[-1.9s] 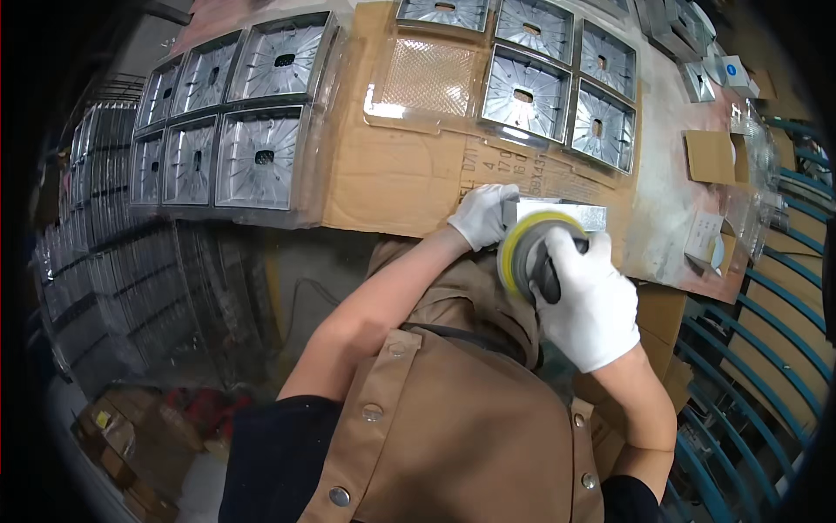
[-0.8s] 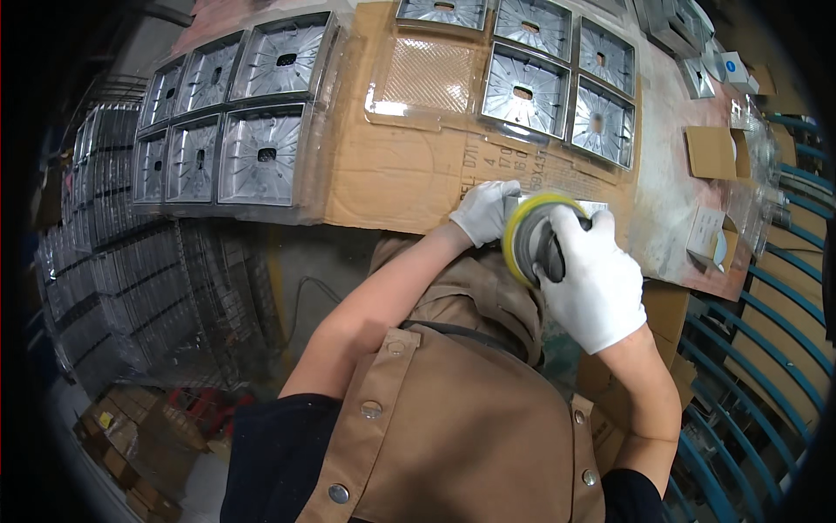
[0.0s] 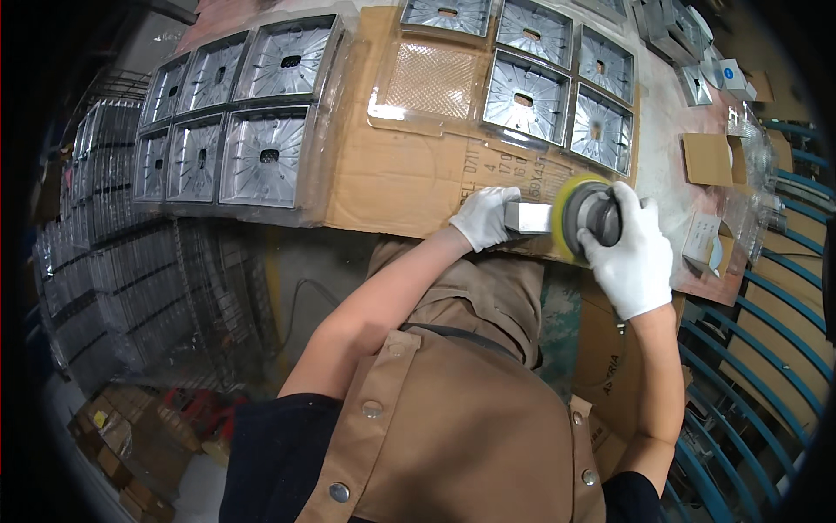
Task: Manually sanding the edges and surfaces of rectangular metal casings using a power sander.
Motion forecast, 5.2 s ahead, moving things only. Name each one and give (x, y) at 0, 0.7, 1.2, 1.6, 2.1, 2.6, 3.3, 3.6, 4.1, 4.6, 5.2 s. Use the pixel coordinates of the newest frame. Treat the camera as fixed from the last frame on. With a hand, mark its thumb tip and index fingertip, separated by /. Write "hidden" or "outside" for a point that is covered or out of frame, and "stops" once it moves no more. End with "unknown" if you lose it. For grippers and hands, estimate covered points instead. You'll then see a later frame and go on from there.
gray power sander with yellow pad: (590, 220) (535, 220) (644, 245) (637, 272) (604, 265) (608, 247) (612, 246) (597, 232) (625, 267) (655, 275) (533, 229)
square silver metal casing: (547, 218) (559, 220) (546, 203) (554, 219) (552, 218) (554, 214) (553, 212) (548, 212) (560, 213) (556, 213) (562, 209)
left hand: (520, 227)/(522, 200) (533, 229)/(530, 204) (529, 238)/(517, 190) (541, 235)/(537, 211) (539, 234)/(533, 213) (542, 228)/(537, 210) (546, 226)/(538, 208) (546, 226)/(537, 208) (549, 232)/(546, 207) (526, 223)/(520, 203) (527, 221)/(530, 205)
right hand: (584, 230)/(601, 187) (533, 250)/(538, 208) (639, 249)/(677, 216) (633, 282)/(674, 244) (597, 287)/(624, 245) (608, 266)/(629, 227) (616, 259)/(637, 222) (595, 250)/(619, 207) (620, 270)/(661, 248) (648, 280)/(692, 262) (529, 264)/(533, 212)

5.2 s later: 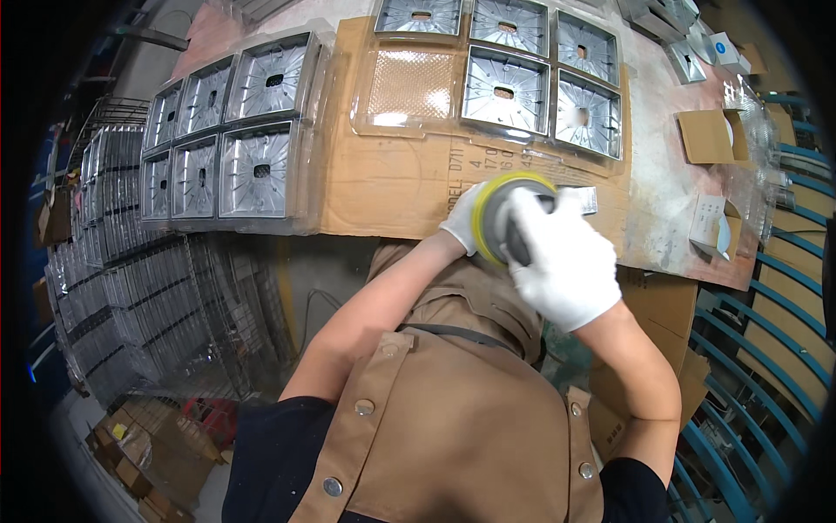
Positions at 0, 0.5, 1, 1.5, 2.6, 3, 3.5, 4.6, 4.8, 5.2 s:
gray power sander with yellow pad: (517, 220) (530, 205) (562, 196) (597, 196) (598, 236) (599, 249) (601, 228) (608, 226) (605, 231) (618, 230)
square silver metal casing: (555, 201) (534, 205) (514, 208) (534, 208) (533, 208) (535, 212) (535, 208) (537, 205) stops
left hand: (520, 216)/(523, 199) (521, 219)/(524, 201) (499, 208)/(496, 198) (512, 215)/(506, 205) (508, 219)/(502, 209) (506, 221)/(500, 211) (508, 223)/(504, 213) (511, 215)/(506, 208) (510, 213)/(506, 206) (516, 218)/(512, 210)
right hand: (517, 255)/(515, 203) (536, 230)/(537, 181) (566, 215)/(574, 166) (597, 207)/(613, 162) (594, 261)/(614, 217) (598, 270)/(620, 225) (604, 247)/(623, 202) (610, 244)/(633, 198) (608, 247)/(630, 200) (618, 243)/(644, 201)

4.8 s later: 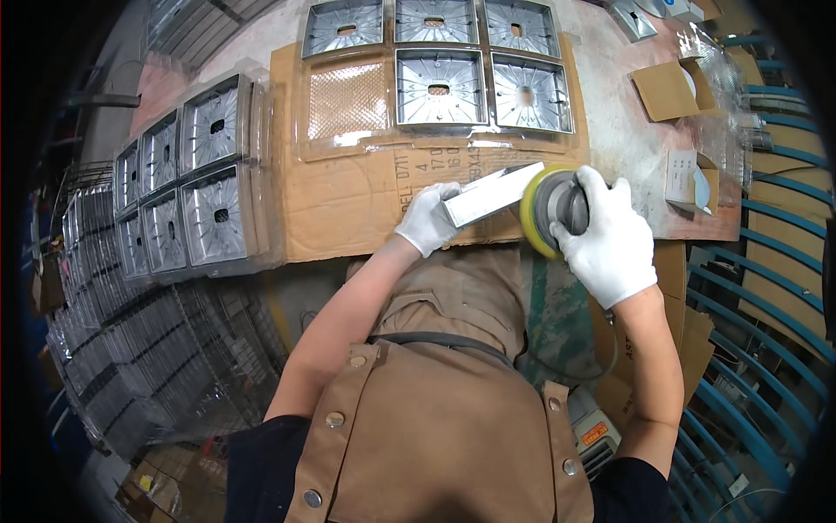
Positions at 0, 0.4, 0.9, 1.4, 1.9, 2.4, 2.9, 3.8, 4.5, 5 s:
gray power sander with yellow pad: (559, 211) (573, 207) (590, 177) (557, 165) (575, 155) (578, 157) (587, 150) (517, 183) (583, 209) (576, 225)
square silver metal casing: (494, 196) (496, 194) (498, 196) (497, 197) (500, 192) (501, 191) (503, 191) (482, 200) (497, 191) (511, 195)
left hand: (467, 208)/(462, 202) (472, 212)/(467, 205) (469, 207)/(466, 201) (464, 197)/(473, 198) (469, 206)/(468, 203) (470, 206)/(470, 201) (466, 200)/(472, 200) (474, 214)/(470, 202) (487, 215)/(475, 162) (513, 216)/(508, 190)
right hand: (565, 227)/(580, 173) (576, 221)/(596, 171) (592, 184)/(614, 137) (560, 173)/(574, 123) (576, 159)/(594, 111) (579, 157)/(600, 109) (588, 149)/(608, 110) (520, 197)/(527, 143) (579, 213)/(618, 177) (570, 230)/(608, 195)

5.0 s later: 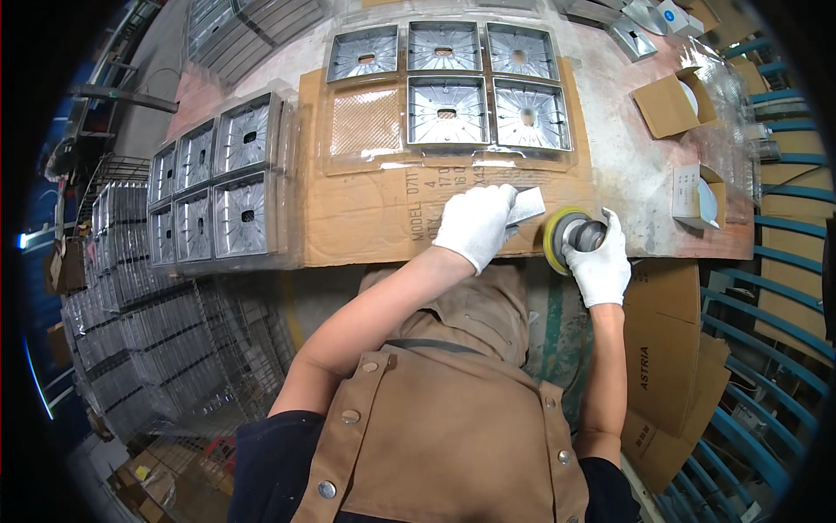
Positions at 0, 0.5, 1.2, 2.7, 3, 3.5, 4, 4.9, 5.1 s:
gray power sander with yellow pad: (576, 239) (571, 240) (591, 221) (450, 241) (448, 241) (453, 251) (454, 237) (461, 240) (491, 223)
square silver metal casing: (509, 209) (480, 209) (477, 210) (490, 207) (491, 207) (495, 213) (499, 208) (503, 211) (485, 223)
left hand: (512, 229)/(506, 204) (485, 241)/(493, 238) (466, 236)/(450, 210) (464, 223)/(463, 213) (465, 224)/(465, 213) (470, 231)/(470, 218) (472, 227)/(470, 216) (476, 232)/(477, 215) (473, 235)/(474, 217)
right hand: (570, 244)/(606, 209) (566, 246)/(602, 209) (587, 236)/(623, 189) (465, 268)/(444, 216) (464, 264)/(441, 215) (472, 277)/(451, 222) (473, 264)/(452, 209) (479, 266)/(463, 213) (506, 245)/(499, 187)

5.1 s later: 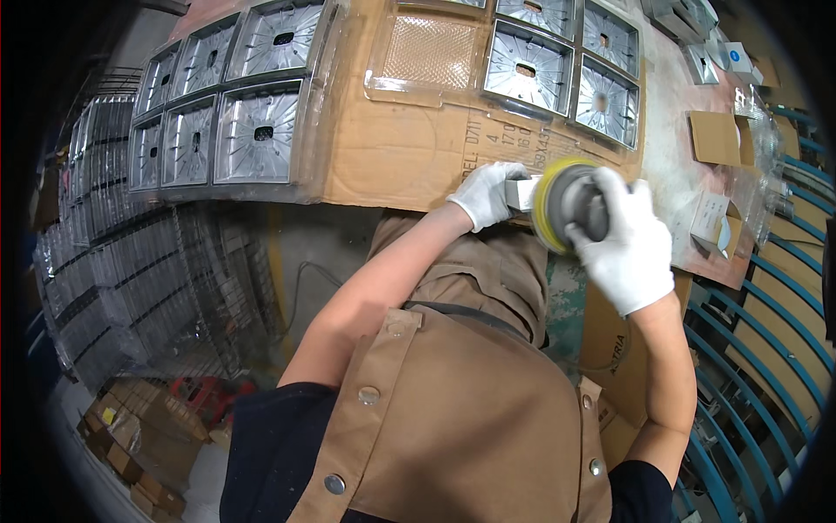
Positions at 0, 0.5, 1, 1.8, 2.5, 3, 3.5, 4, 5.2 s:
gray power sander with yellow pad: (575, 207) (605, 188) (609, 198) (587, 198) (580, 232) (572, 223) (619, 217) (631, 192) (607, 192)
square silver metal casing: (538, 194) (549, 193) (550, 193) (537, 193) (556, 194) (560, 194) (558, 199) (552, 200) (547, 199)
left hand: (523, 202)/(528, 184) (523, 203)/(525, 185) (518, 185)/(522, 190) (519, 207)/(524, 187) (529, 203)/(526, 189) (532, 206)/(530, 194) (528, 205)/(528, 193) (527, 195)/(527, 194) (530, 205)/(528, 195)
right hand: (582, 232)/(596, 175) (607, 203)/(629, 155) (610, 217)/(625, 165) (591, 220)/(602, 165) (592, 257)/(597, 205) (579, 256)/(592, 200) (624, 229)/(646, 186) (631, 206)/(652, 157) (607, 209)/(630, 159)

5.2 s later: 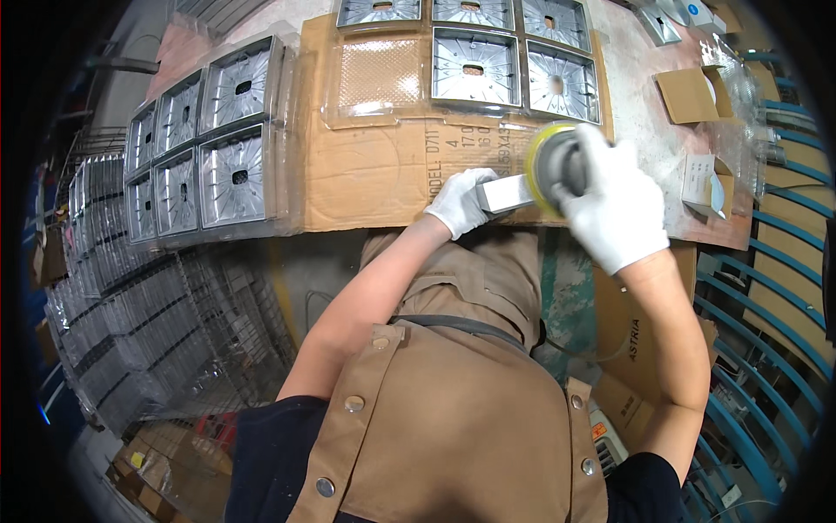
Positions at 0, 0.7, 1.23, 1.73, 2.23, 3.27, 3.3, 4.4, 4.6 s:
gray power sander with yellow pad: (563, 170) (569, 179) (580, 184) (621, 192) (610, 225) (589, 220) (588, 217) (594, 199) (591, 190)
square silver metal casing: (519, 192) (509, 189) (512, 188) (522, 182) (533, 177) (536, 179) (537, 180) (536, 173) (536, 172)
left hand: (502, 202)/(500, 192) (501, 204)/(498, 182) (502, 205)/(500, 186) (509, 214)/(500, 182) (531, 198)/(525, 168) (522, 182)/(526, 173) stops
right hand: (568, 188)/(579, 130) (574, 197)/(584, 147) (583, 203)/(593, 153) (621, 194)/(648, 160) (611, 243)/(637, 192) (596, 237)/(606, 188) (597, 237)/(606, 190) (598, 218)/(614, 166) (597, 209)/(614, 154)

